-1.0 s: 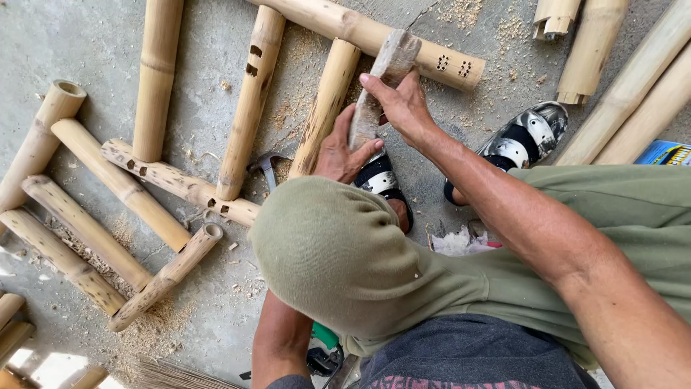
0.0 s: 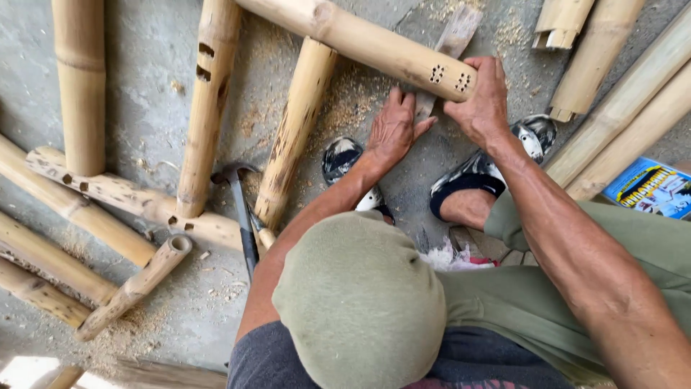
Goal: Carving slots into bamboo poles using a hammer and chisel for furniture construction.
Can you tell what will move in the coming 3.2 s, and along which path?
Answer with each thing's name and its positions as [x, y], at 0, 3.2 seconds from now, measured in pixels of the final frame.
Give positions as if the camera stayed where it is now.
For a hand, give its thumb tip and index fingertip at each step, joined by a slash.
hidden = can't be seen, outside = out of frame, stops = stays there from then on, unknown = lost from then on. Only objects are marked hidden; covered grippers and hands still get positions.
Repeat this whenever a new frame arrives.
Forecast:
claw hammer: [243, 216] [384, 135]
chisel with wooden handle: [262, 231] [477, 25]
wooden block: [444, 59] [450, 72]
bamboo pole with drilled holes: [362, 41] [400, 46]
left hand: [432, 123]/[411, 100] [401, 151]/[396, 162]
right hand: [448, 104]/[469, 64] [639, 89]/[638, 91]

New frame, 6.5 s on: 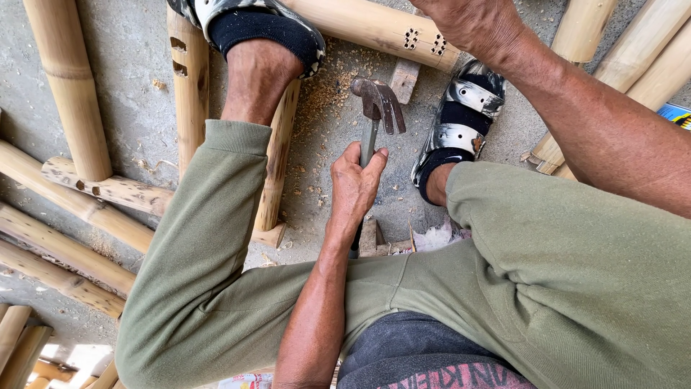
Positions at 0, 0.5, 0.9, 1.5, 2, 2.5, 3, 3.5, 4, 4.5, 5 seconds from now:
claw hammer: [369, 140] [370, 136] [439, 47] [381, 103] [364, 135] [373, 133] [406, 124] [436, 105] [378, 145] [373, 145] [383, 134]
chisel with wooden handle: hidden hidden hidden outside outside [457, 6] [460, 8] [462, 10] [465, 12] [460, 13] outside
left hand: [383, 152]/[377, 161] [384, 148]/[377, 160] [459, 71]/[402, 94] [385, 127]/[373, 153] [358, 154]/[364, 182] [367, 152]/[368, 182] [414, 145]/[391, 150] [451, 131]/[405, 146] [376, 175]/[366, 185] [367, 169]/[362, 186] [390, 158]/[379, 165]

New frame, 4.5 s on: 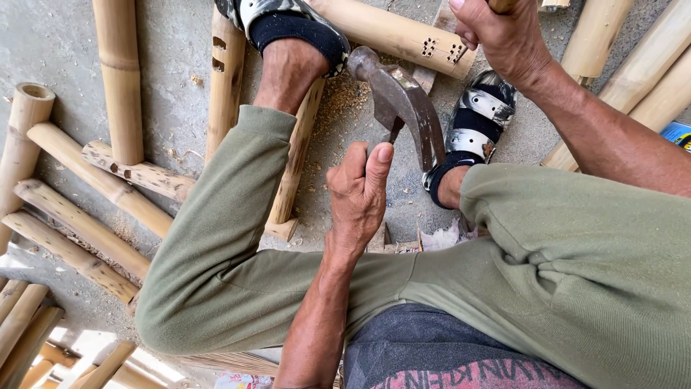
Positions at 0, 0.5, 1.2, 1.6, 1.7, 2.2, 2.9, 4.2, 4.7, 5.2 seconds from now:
claw hammer: [393, 130] [405, 111] [409, 92] [365, 125] [375, 124] [381, 121] [447, 49] [389, 89] [349, 116] [350, 123]
chisel with wooden handle: [480, 24] [492, 13] [509, 18] outside [473, 1] [459, 6] hidden [481, 13] [470, 16] [459, 18]
left hand: [386, 149]/[378, 170] [411, 131]/[399, 144] [409, 122]/[385, 147] [363, 142]/[364, 170] [368, 139]/[370, 167] [374, 139]/[375, 169] [451, 75]/[419, 93] [384, 118]/[373, 151] [366, 133]/[359, 151] [363, 136]/[362, 156]
right hand: [459, 3]/[467, 31] [452, 17]/[462, 37] [459, 29]/[469, 30] outside/[449, 9] outside/[451, 20] [424, 12]/[448, 35] [444, 13]/[459, 25] [452, 14]/[463, 37] [440, 1]/[455, 19] [430, 5]/[431, 7]

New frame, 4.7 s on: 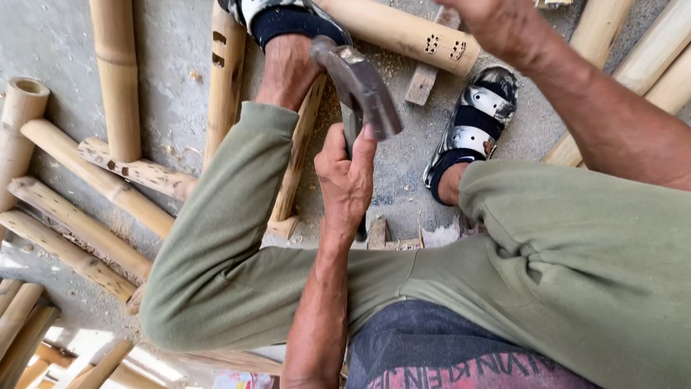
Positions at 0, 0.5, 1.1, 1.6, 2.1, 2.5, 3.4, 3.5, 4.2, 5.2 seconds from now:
claw hammer: [352, 119] [353, 126] [345, 75] [420, 53] [397, 58] [359, 120] [336, 85] [384, 62] [382, 82] [353, 114]
chisel with wooden handle: [471, 20] [461, 22] [453, 9] [417, 14] [383, 18] [453, 10] [441, 4] [366, 23] [365, 36] [460, 9]
left hand: [370, 136]/[361, 154] [366, 139]/[365, 159] [360, 99]/[368, 115] [422, 59]/[395, 87] [399, 83]/[393, 116] [359, 134]/[367, 159] [345, 116]/[356, 135] [388, 94]/[372, 113] [391, 115]/[379, 124] [355, 129]/[367, 154]
right hand: [442, 5]/[457, 23] [432, 9]/[433, 11] [423, 12]/[439, 28] [413, 23]/[427, 19] [386, 44]/[382, 13] outside/[440, 27] [407, 15]/[430, 29] [397, 29]/[403, 22] [396, 63]/[399, 43] [420, 4]/[438, 26]

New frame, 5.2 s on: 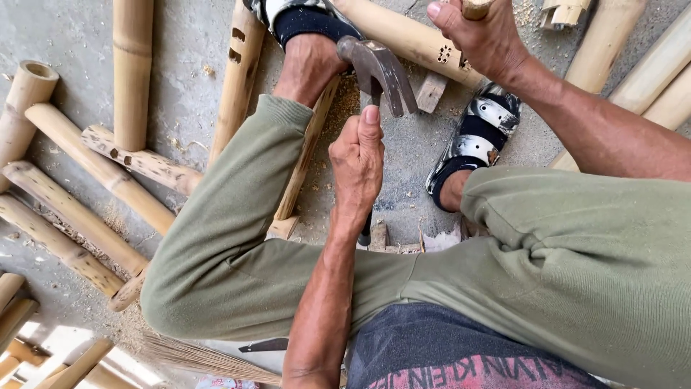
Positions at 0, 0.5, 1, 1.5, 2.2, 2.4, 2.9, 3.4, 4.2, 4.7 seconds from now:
claw hammer: [369, 99] [425, 54] [437, 91] [388, 134] [395, 135] [397, 135] [453, 120] [417, 131] [402, 108] [458, 16]
chisel with wooden handle: [473, 15] [473, 25] [474, 34] [474, 42] [484, 53] [491, 50] [492, 49] [493, 47] [487, 47] [483, 47]
left hand: [371, 113]/[378, 142] [431, 79]/[406, 104] [443, 107]/[413, 130] [384, 146]/[377, 171] [391, 149]/[383, 173] [392, 150]/[382, 174] [463, 140]/[424, 151] [411, 152]/[401, 172] [399, 120]/[388, 148] [464, 35]/[450, 55]
right hand: [437, 7]/[451, 30] [434, 32]/[439, 38] [432, 59]/[434, 42] [470, 36]/[474, 47] [488, 29]/[484, 61] [482, 31]/[478, 62] [445, 77]/[455, 81] [454, 53]/[465, 70] unknown

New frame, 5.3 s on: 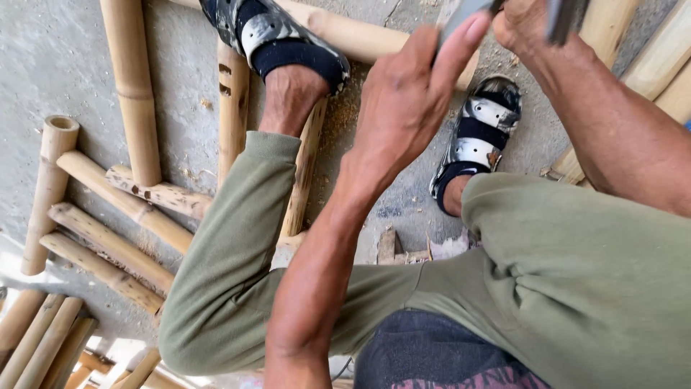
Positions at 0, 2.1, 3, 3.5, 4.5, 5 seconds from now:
claw hammer: [466, 16] [383, 114] [419, 84] [366, 108] [395, 92] [397, 86]
left hand: [467, 52]/[437, 72] [383, 126]/[374, 163] [431, 112]/[415, 122] [361, 129]/[367, 154] [398, 118]/[397, 144] [397, 102]/[391, 130]
right hand: [470, 33]/[471, 60] [481, 3]/[487, 46] [440, 58]/[443, 53] [433, 30]/[438, 40] [452, 42]/[455, 49] [477, 19]/[471, 39]

